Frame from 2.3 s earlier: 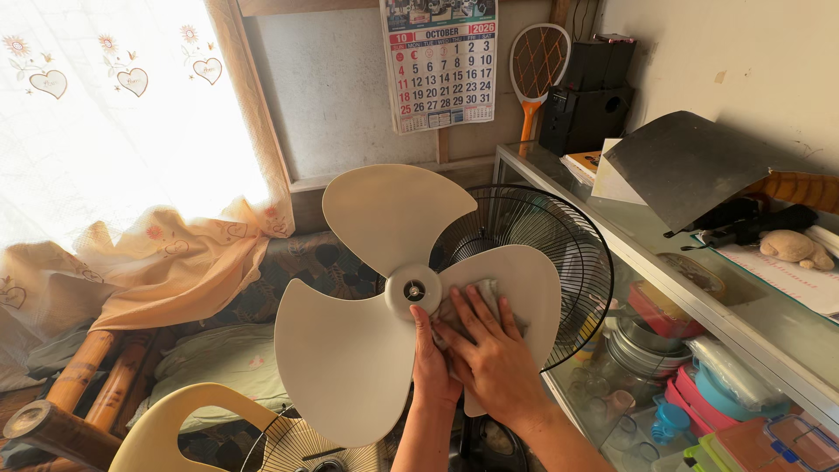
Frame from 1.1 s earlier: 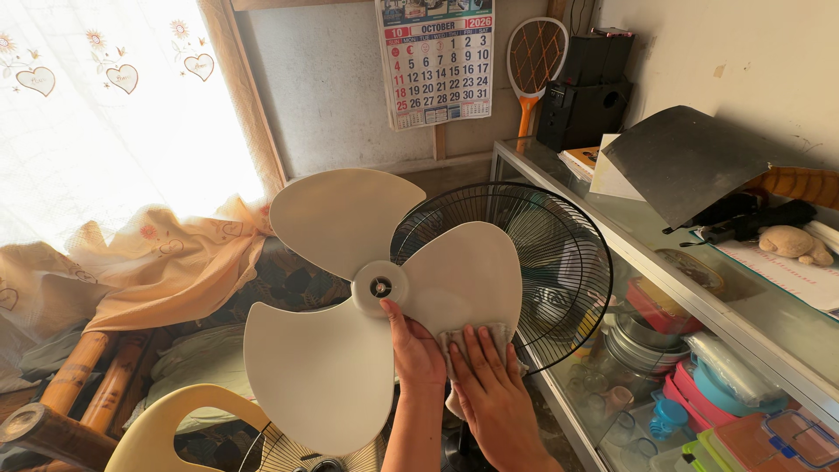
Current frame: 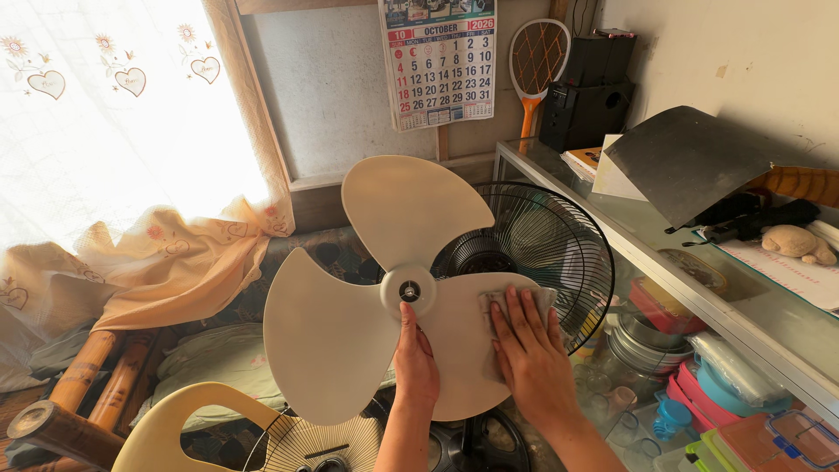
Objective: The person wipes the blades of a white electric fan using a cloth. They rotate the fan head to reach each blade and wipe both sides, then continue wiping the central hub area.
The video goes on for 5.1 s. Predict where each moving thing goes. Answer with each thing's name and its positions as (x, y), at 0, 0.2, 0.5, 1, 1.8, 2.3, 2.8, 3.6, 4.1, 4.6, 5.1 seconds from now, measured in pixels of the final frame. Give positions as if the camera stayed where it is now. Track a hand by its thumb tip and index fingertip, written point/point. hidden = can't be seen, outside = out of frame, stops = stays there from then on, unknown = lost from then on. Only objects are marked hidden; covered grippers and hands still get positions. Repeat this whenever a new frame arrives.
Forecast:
white three-blade fan propeller: (409, 291) (417, 294) (431, 304) (444, 320) (468, 349) (464, 344) (453, 328) (459, 339) (466, 352) (456, 352) (450, 351)
grey cleaning cloth: (516, 312) (519, 308) (499, 306) (517, 295) (521, 290) (515, 295) (519, 305) (515, 297) (505, 291) (481, 280) (474, 267)
left hand: (401, 308)/(419, 297) (408, 308)/(425, 302) (421, 315)/(435, 311) (441, 324)/(457, 330) (461, 355)/(466, 354) (457, 348)/(460, 340) (447, 336)/(457, 337) (451, 347)/(460, 345) (458, 359)/(464, 353) (450, 357)/(457, 354) (444, 358)/(451, 356)
right hand: (497, 342)/(497, 302) (499, 341)/(496, 300) (494, 340)/(478, 303) (517, 316)/(515, 275) (504, 332)/(491, 285) (509, 341)/(479, 307) (510, 354)/(492, 316) (515, 338)/(485, 310) (513, 337)/(472, 311) (488, 321)/(452, 293) (478, 302)/(442, 271)

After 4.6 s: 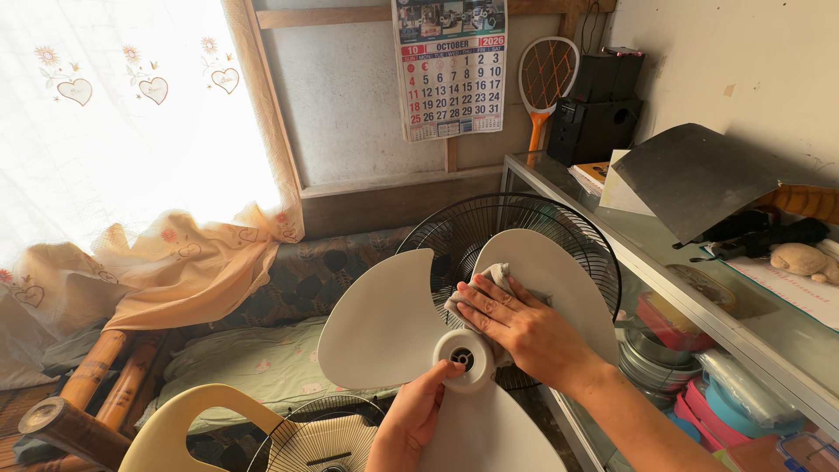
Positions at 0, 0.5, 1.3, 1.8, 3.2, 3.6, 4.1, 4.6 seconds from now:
white three-blade fan propeller: (461, 359) (455, 359) (455, 364) (457, 366) (465, 324) (471, 324) (475, 335) (479, 342)
grey cleaning cloth: (489, 288) (483, 275) (492, 262) (516, 257) (543, 281) (573, 275) (587, 271) (588, 265)
left hand: (455, 365)/(462, 361) (449, 365)/(456, 363) (448, 370)/(456, 371) (450, 373)/(455, 369) (459, 333)/(468, 329) (465, 331)/(475, 329) (470, 342)/(480, 342) (474, 350)/(483, 348)
right hand: (494, 329)/(460, 301) (485, 310)/(450, 278) (486, 287)/(468, 250) (495, 276)/(491, 237) (521, 312)/(523, 273) (549, 301)/(558, 260) (567, 291)/(580, 249) (552, 293)/(582, 244)

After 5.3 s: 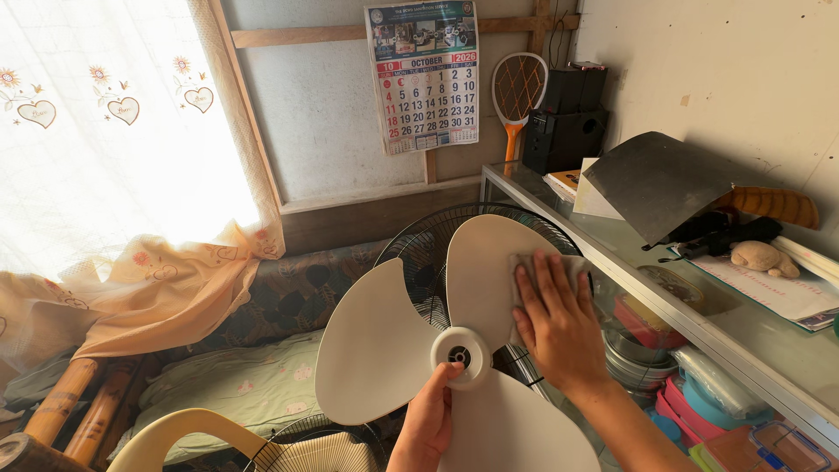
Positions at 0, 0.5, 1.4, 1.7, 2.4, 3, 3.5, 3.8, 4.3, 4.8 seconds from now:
grey cleaning cloth: (545, 281) (512, 306) (511, 328) (507, 321) (510, 313) (503, 323) (493, 302) (491, 321) (487, 310) (477, 305)
left hand: (454, 366)/(467, 365) (448, 370)/(460, 369) (442, 371)/(457, 367) (442, 366)/(454, 361) (445, 353)/(459, 350) (450, 354)/(465, 355) (448, 365)/(465, 361) (442, 368)/(458, 366) stops
right hand: (515, 309)/(521, 268) (500, 353)/(479, 316) (503, 378)/(484, 356) (498, 371)/(486, 360) (497, 361)/(489, 354) (495, 357)/(490, 345) (494, 345)/(479, 327) (498, 366)/(474, 343) (491, 355)/(473, 336) (486, 343)/(459, 334)

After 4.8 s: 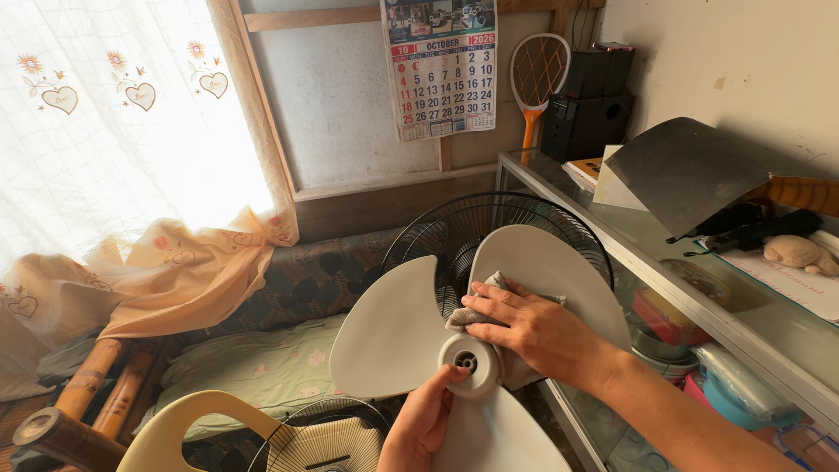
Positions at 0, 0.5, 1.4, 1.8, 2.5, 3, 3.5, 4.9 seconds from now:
white three-blade fan propeller: (465, 363) (470, 363) (471, 357) (469, 362) (461, 365) (462, 372) (456, 374) (455, 390)
grey cleaning cloth: (490, 299) (490, 296) (503, 299) (508, 319) (506, 337) (497, 325) (482, 322) (459, 322)
left hand: (459, 371)/(467, 366) (462, 370)/(470, 368) (465, 364)/(478, 364) (461, 367)/(475, 365) (454, 371)/(466, 372) (457, 379)/(467, 378) (451, 380)/(458, 374) (449, 398)/(455, 382)
right hand: (498, 338)/(471, 328) (496, 344)/(466, 322) (503, 345)/(486, 322) (503, 358)/(493, 337) (491, 379)/(492, 356) (496, 367)/(481, 342) (489, 363)/(470, 340) (460, 372)/(437, 342)

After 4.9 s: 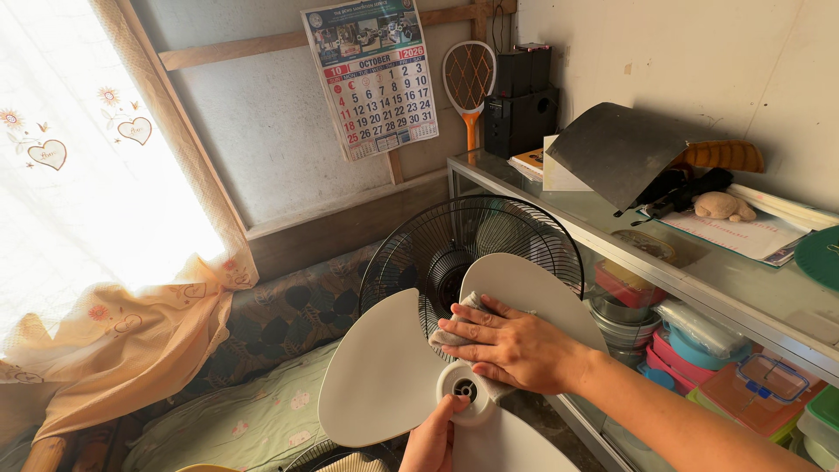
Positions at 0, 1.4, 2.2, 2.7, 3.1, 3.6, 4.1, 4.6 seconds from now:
white three-blade fan propeller: (464, 391) (452, 356) (441, 335) (440, 332) (448, 333) (455, 340) (473, 341) (485, 319)
grey cleaning cloth: (461, 323) (490, 242) (519, 249) (500, 265) (486, 280) (492, 294) (518, 308) (534, 296)
left hand: (461, 400)/(462, 383) (449, 365)/(457, 362) (440, 342)/(452, 341) (438, 340)/(454, 339) (446, 341)/(458, 340) (451, 347)/(466, 347) (465, 352)/(477, 349) (468, 321)/(474, 328)
right hand: (472, 371)/(444, 347) (486, 261)/(476, 219) (506, 282)/(501, 239) (490, 306)/(482, 266) (484, 322)/(469, 287) (493, 335)/(476, 302) (499, 352)/(498, 310) (509, 330)/(513, 289)

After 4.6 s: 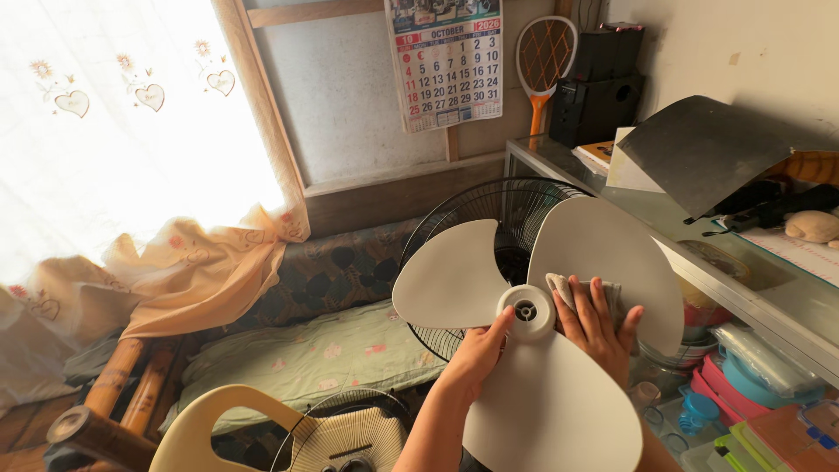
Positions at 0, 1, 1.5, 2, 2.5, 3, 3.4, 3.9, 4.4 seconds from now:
white three-blade fan propeller: (526, 311) (472, 352) (469, 357) (483, 373) (490, 343) (491, 299) stops
grey cleaning cloth: (583, 296) (531, 334) (527, 343) (560, 296) (514, 297) (539, 263) (538, 255) (523, 243) (525, 231)
left hand: (509, 310)/(513, 318) (471, 353)/(470, 358) (470, 358)/(470, 361) (482, 380)/(480, 386) (488, 346)/(489, 351) (490, 301)/(489, 300) (489, 303)/(490, 304) stops
right hand: (550, 326)/(561, 286) (500, 365)/(509, 329) (524, 377)/(511, 348) (569, 331)/(556, 286) (516, 326)/(507, 282) (514, 296)/(499, 269) (515, 286)/(493, 257) (517, 272)/(495, 246) (532, 260)/(507, 228)

